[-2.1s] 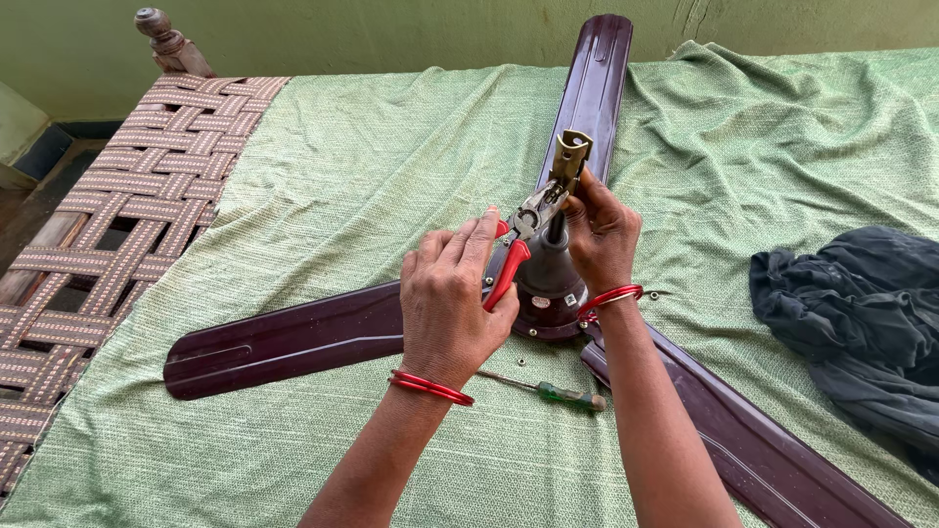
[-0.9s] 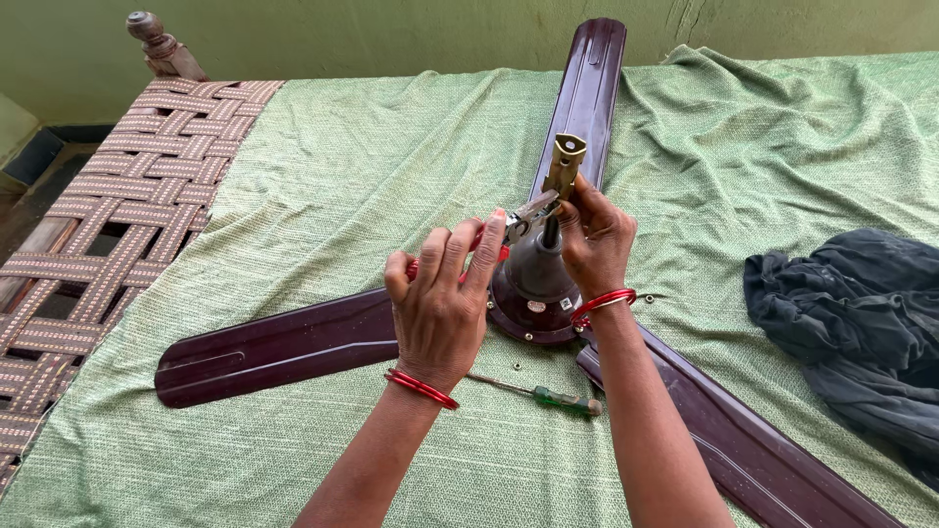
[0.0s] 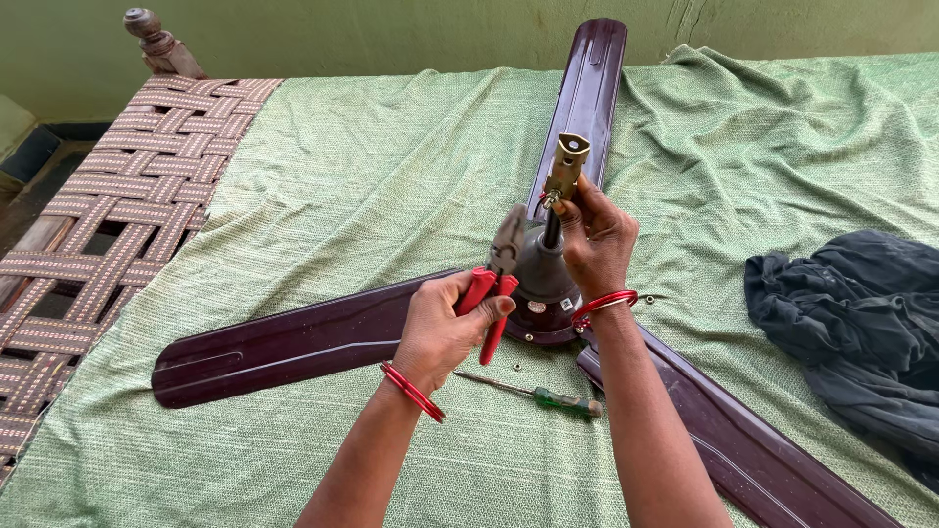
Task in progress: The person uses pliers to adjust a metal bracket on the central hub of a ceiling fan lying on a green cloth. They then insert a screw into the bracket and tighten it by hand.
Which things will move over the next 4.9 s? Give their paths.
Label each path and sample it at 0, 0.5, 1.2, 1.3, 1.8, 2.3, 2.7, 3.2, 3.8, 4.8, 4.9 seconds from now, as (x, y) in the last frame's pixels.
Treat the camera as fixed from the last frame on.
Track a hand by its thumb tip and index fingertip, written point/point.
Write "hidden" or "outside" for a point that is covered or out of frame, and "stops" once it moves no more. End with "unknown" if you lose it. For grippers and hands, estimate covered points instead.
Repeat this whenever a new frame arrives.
red-handled pliers: (497, 274) (486, 281) (471, 270) (472, 266) (514, 264) (509, 279) (492, 273) (484, 273) (491, 260) (493, 235) (496, 235)
left hand: (515, 299)/(505, 282) (504, 297)/(484, 296) (485, 290)/(494, 269) (490, 297)/(495, 272) (523, 332)/(531, 283) (505, 314)/(512, 291) (467, 298)/(491, 308) (470, 311)/(490, 315) (504, 303)/(486, 293) (505, 274)/(485, 269) (507, 274)/(487, 269)

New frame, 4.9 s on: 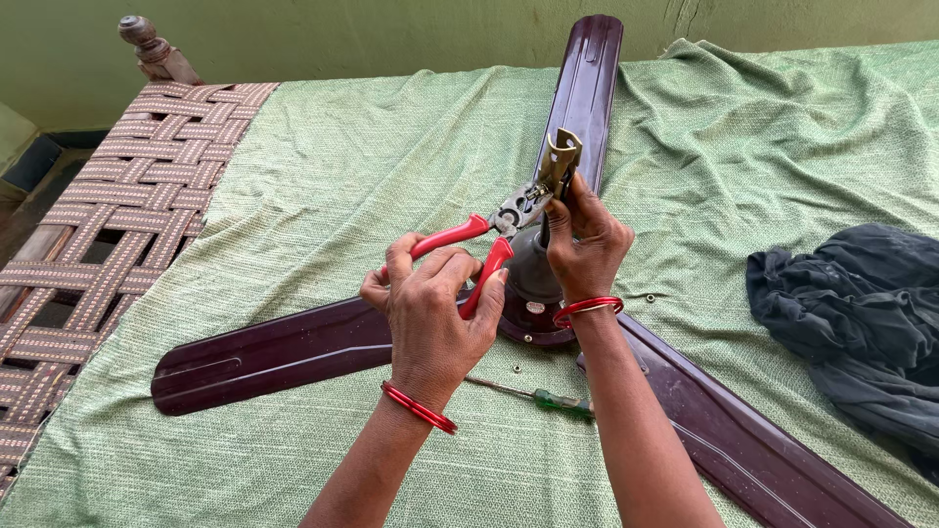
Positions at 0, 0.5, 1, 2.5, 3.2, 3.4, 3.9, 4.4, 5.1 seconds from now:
red-handled pliers: (489, 238) (488, 235) (483, 237) (476, 223) (475, 220) (476, 223) (474, 220) stops
left hand: (501, 277)/(480, 272) (499, 274)/(470, 251) (486, 267)/(466, 211) (463, 233)/(459, 231) (466, 239)/(461, 221) (483, 252)/(469, 221) (493, 243)/(471, 251) (475, 256)/(465, 223) (461, 234)/(457, 222)

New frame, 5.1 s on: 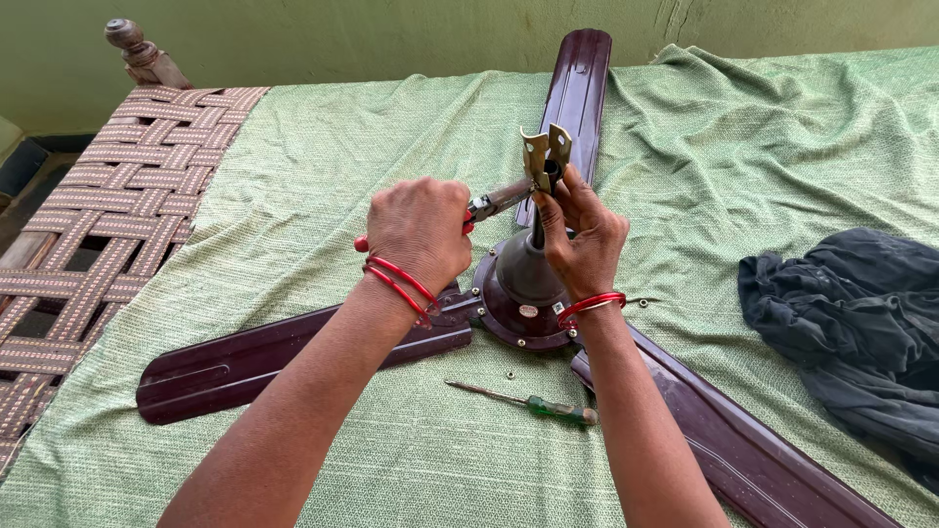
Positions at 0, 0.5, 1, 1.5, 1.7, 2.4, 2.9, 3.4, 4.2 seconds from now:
left hand: (454, 234)/(450, 223) (457, 240)/(449, 228) (461, 251)/(455, 250) (480, 243)/(445, 235) (487, 240)/(449, 214) (471, 246)/(444, 198) (452, 226)/(449, 218) (453, 230)/(456, 201) (476, 244)/(443, 189)

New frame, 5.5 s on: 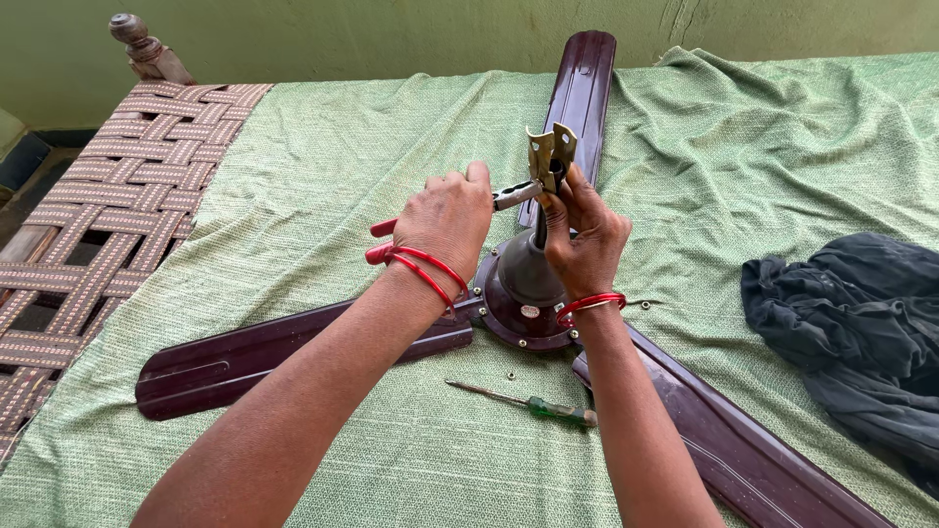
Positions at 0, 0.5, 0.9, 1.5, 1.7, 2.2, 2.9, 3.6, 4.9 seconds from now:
red-handled pliers: (474, 208) (471, 203) (470, 206) (473, 217) (476, 223) (458, 245) (458, 247) (481, 284) (468, 239)
left hand: (469, 203)/(466, 189) (477, 205)/(454, 181) (472, 193)/(459, 177) (497, 234)/(471, 205) (506, 243)/(474, 219) (461, 226)/(467, 236) (467, 253)/(478, 243) (496, 299)/(494, 286) (484, 272)/(487, 239)

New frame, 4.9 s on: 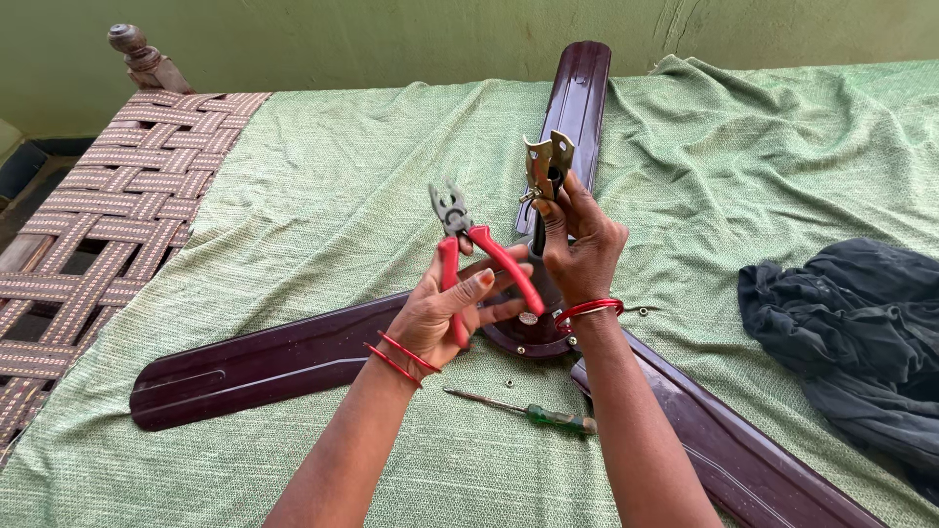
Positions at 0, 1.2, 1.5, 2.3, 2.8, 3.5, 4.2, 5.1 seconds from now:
red-handled pliers: (464, 243) (463, 254) (469, 244) (462, 237) (467, 236) (470, 235) (468, 229) (474, 220)
left hand: (480, 276)/(483, 243) (464, 285)/(463, 273) (474, 273)/(467, 263) (474, 258)/(458, 251) (477, 256)/(467, 249) (484, 279)/(466, 246) (465, 251)/(456, 235) (479, 243)/(458, 213)

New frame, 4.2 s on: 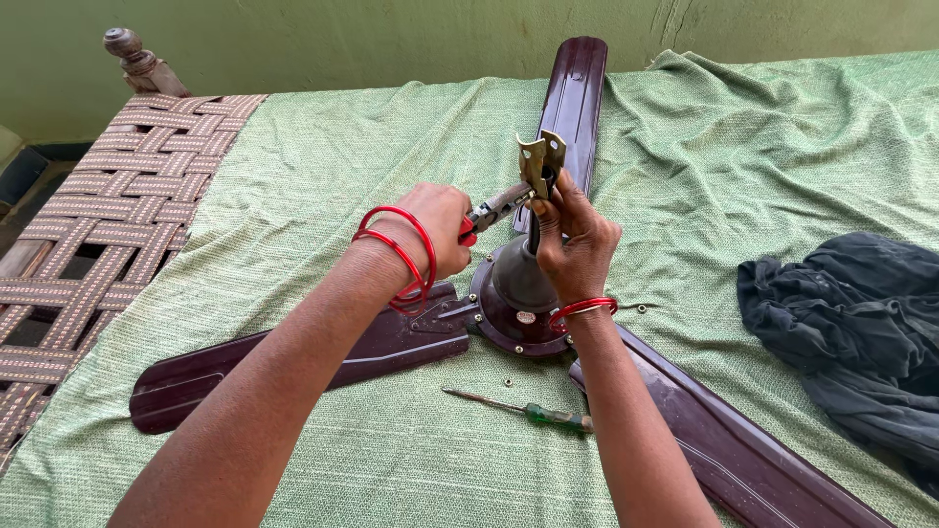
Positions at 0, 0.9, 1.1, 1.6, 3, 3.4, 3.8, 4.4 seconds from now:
red-handled pliers: (464, 230) (468, 222) (467, 223) (469, 222) (466, 211) (464, 212) (464, 209) (458, 199)
left hand: (461, 253)/(451, 237) (474, 245)/(453, 214) (476, 254)/(450, 209) (460, 254)/(455, 218) (491, 214)/(457, 205) (501, 216)/(469, 201) (500, 222)/(474, 202) (481, 187)/(469, 200)

